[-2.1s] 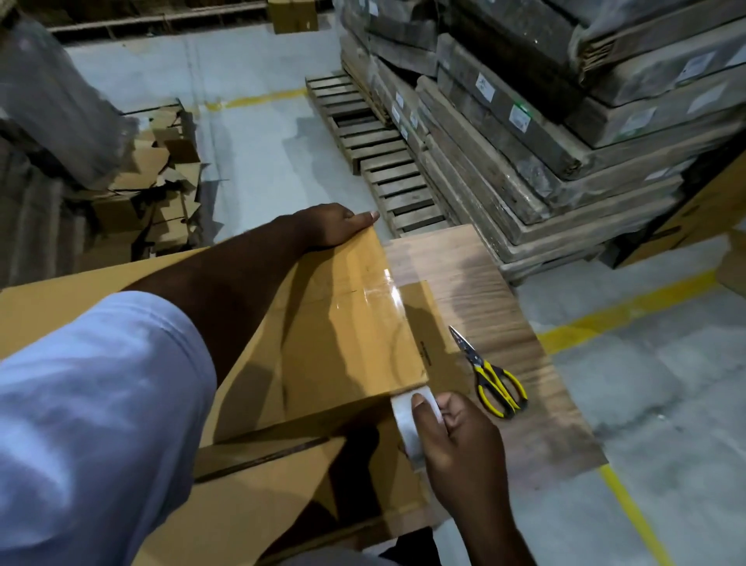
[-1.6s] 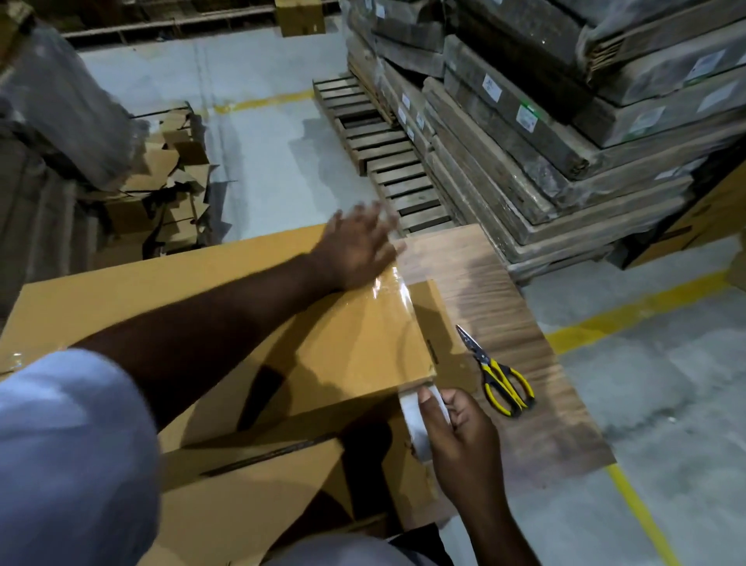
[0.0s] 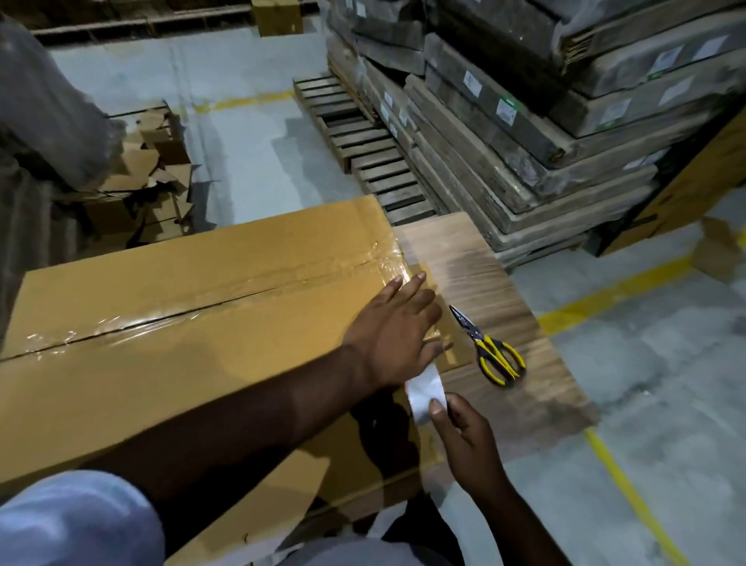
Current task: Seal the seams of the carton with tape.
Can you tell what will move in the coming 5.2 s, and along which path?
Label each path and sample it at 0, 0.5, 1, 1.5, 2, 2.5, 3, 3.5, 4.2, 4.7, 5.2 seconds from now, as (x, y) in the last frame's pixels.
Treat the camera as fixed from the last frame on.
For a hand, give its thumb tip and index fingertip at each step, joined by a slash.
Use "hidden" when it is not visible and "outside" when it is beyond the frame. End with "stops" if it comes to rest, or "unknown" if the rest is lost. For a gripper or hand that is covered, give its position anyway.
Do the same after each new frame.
clear tape roll: (425, 393) (428, 400) (441, 399) (430, 397) (435, 408) (442, 412) (439, 421) (434, 440) (418, 430) (406, 426) (416, 418)
yellow and black scissors: (486, 345) (486, 345) (488, 345) (482, 358) (492, 359) (480, 358) (465, 353) (501, 387) (490, 372) stops
left hand: (444, 344)/(434, 314) (423, 355)/(433, 320) (420, 367)/(413, 332) (432, 367)/(403, 368) (422, 371)/(426, 377) (429, 379)/(431, 381) (428, 382)/(434, 386) (423, 401)/(429, 409) (403, 393)/(410, 401) (389, 388)/(398, 395) (397, 389)/(400, 380)
right hand: (433, 400)/(432, 420) (429, 390)/(444, 411) (501, 357)/(505, 359) (490, 372)/(513, 373) (522, 398)/(521, 372) (514, 387)/(492, 355) (493, 381)/(489, 345) (523, 415)/(518, 388) (427, 329)/(408, 296) (412, 344)/(392, 311) (423, 355)/(411, 284)

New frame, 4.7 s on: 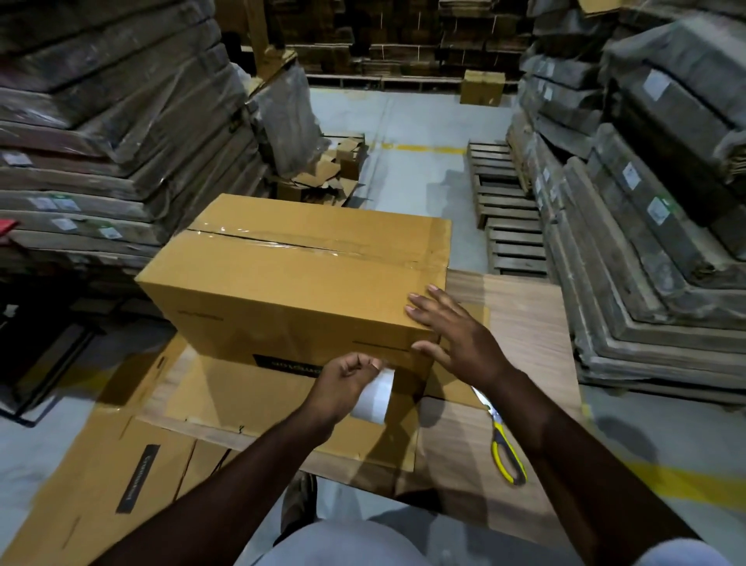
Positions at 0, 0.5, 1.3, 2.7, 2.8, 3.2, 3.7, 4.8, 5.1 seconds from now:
clear tape roll: (374, 396) (375, 377) (195, 261) (160, 215) (164, 217) (171, 218) (175, 212) (120, 265) (120, 291)
left hand: (378, 362)/(382, 372) (373, 349)/(382, 349) (197, 235)/(206, 213) (226, 161)/(229, 163) (232, 170)/(233, 171) (241, 191)/(243, 193) (242, 207)/(233, 203) (226, 188)/(240, 193) (226, 190)/(241, 196)
right hand: (416, 342)/(410, 305) (419, 353)/(435, 291) (191, 268)/(208, 270) (155, 214)/(165, 218) (163, 215)/(170, 216) (165, 216)/(178, 221) (168, 215)/(180, 217) (122, 247)/(127, 259) (121, 268)/(132, 287)

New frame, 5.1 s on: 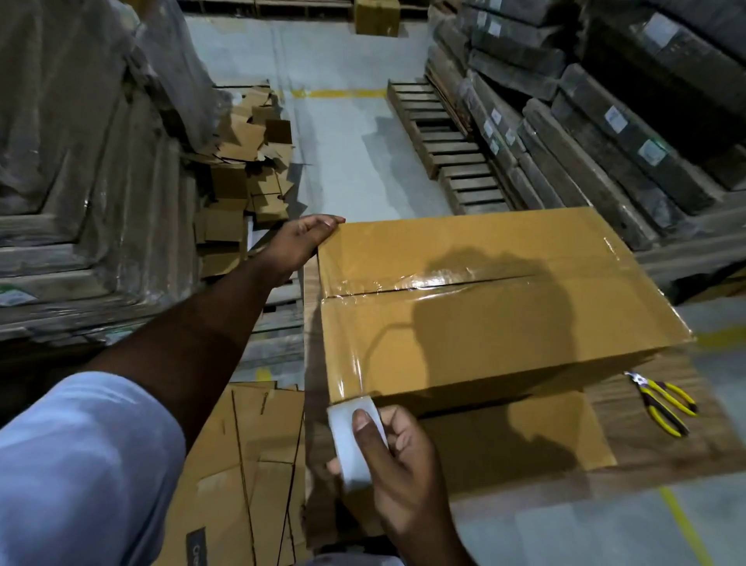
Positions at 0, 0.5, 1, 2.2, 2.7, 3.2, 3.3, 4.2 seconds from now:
clear tape roll: (357, 442) (347, 448) (345, 448) (359, 412) (361, 412) (360, 413) (360, 418) (357, 423)
left hand: (331, 224)/(342, 226) (332, 224)/(341, 221) (343, 340)/(343, 296) (331, 312)/(324, 272) (361, 306)/(337, 273) (370, 310)/(371, 271) (370, 311)/(372, 273) (351, 360)/(374, 334)
right hand: (352, 412)/(349, 423) (346, 424)/(341, 435) (345, 419)/(353, 443) (360, 407)/(352, 410) (362, 415)/(346, 417) (369, 412)/(350, 424) (367, 410)/(349, 424) (366, 420)/(368, 434)

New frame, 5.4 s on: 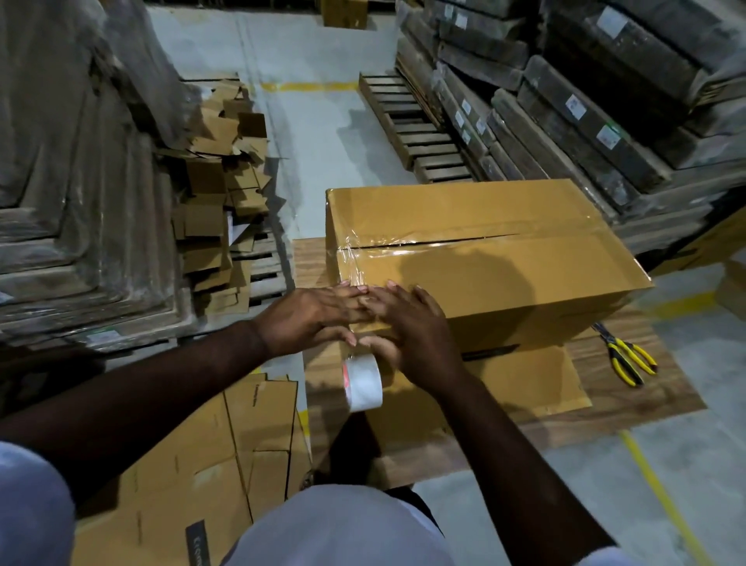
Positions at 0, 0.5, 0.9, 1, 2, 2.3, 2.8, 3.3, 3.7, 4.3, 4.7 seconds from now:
yellow and black scissors: (620, 351) (620, 351) (620, 351) (620, 351) (629, 347) (630, 351) (587, 390) (451, 377) (452, 362) (435, 350) (448, 347)
left hand: (354, 337)/(371, 310) (354, 344)/(369, 311) (352, 323)/(367, 309) (357, 325)/(370, 310) (577, 304)/(589, 269) (579, 304)/(592, 270) (507, 306)/(514, 284) (365, 346)/(332, 332) (360, 349)/(348, 346) (351, 354)/(355, 356) (348, 350)/(355, 352)
right hand: (366, 336)/(371, 299) (362, 340)/(373, 288) (350, 343)/(368, 289) (355, 348)/(367, 289) (622, 360)/(628, 362) (614, 365)/(629, 373) (567, 421)/(570, 402) (461, 415)/(468, 385) (460, 383)/(465, 363) (438, 367)/(448, 364) (455, 356)/(458, 360)

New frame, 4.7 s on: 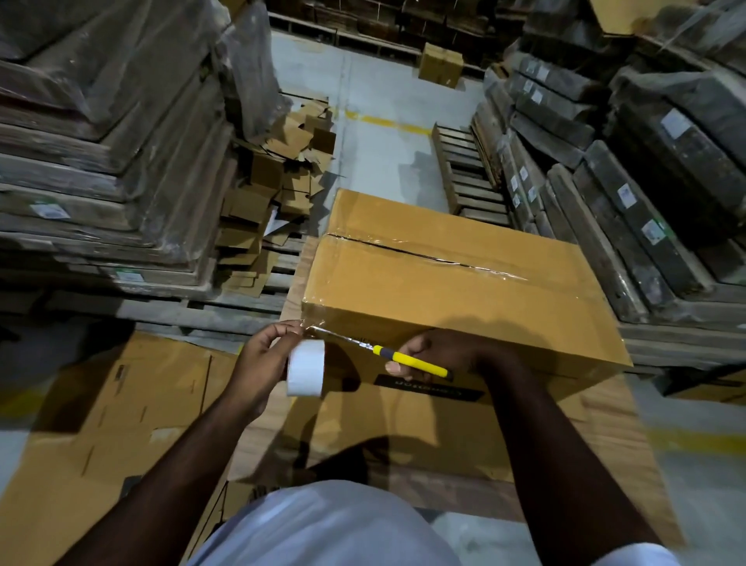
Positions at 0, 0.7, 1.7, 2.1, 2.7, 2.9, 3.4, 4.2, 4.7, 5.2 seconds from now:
clear tape roll: (307, 368) (298, 374) (290, 374) (292, 376) (291, 377) (288, 390) (301, 412) (592, 453) (623, 443) (627, 454)
yellow and black scissors: (384, 352) (371, 349) (394, 363) (357, 349) (351, 353) (351, 363) (390, 384) (627, 450) stops
left hand: (298, 330)/(304, 335) (301, 333)/(304, 340) (299, 332)/(300, 337) (299, 336)/(302, 341) (297, 337)/(300, 342) (295, 349)/(299, 356) (310, 381)/(306, 384) (614, 436)/(608, 434) (656, 422)/(646, 423) (650, 437)/(633, 424)
right hand: (386, 363)/(397, 376) (374, 359)/(382, 369) (404, 376)/(404, 383) (354, 358)/(370, 371) (353, 373)/(369, 377) (352, 384)/(378, 381) (391, 414)/(407, 405) (632, 460)/(643, 473) (667, 448)/(643, 447) (650, 462)/(646, 469)

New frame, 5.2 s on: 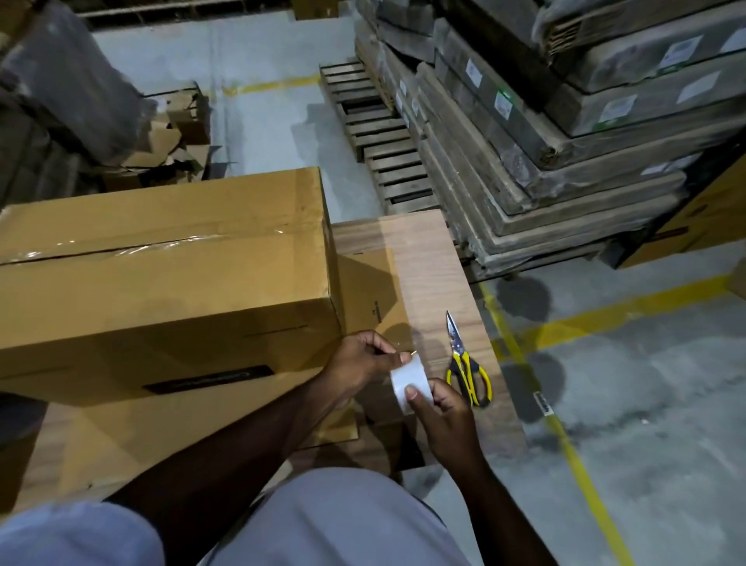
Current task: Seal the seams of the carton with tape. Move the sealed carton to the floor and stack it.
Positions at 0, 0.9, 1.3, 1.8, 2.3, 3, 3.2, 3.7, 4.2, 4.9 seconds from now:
clear tape roll: (410, 383) (424, 431) (421, 426) (422, 425) (420, 417) (431, 404) (431, 404) (431, 404) (431, 404) hidden
large brown carton: (169, 286) (169, 286) (169, 286) (169, 286) (169, 286) (169, 286) (169, 286) (169, 286) (169, 286) (187, 285)
left hand: (409, 360)/(391, 352) (426, 379)/(422, 380) (415, 375)/(407, 369) (415, 376)/(401, 371) (411, 357)/(409, 359) (52, 335)/(61, 316) outside outside outside (17, 284)/(9, 248)
right hand: (410, 389)/(407, 398) (429, 407)/(443, 436) (423, 408)/(439, 434) (429, 424)/(424, 421) (437, 403)/(442, 392) (40, 351)/(40, 322) outside (42, 350)/(46, 310) (45, 344)/(48, 307) (207, 234)/(249, 208)

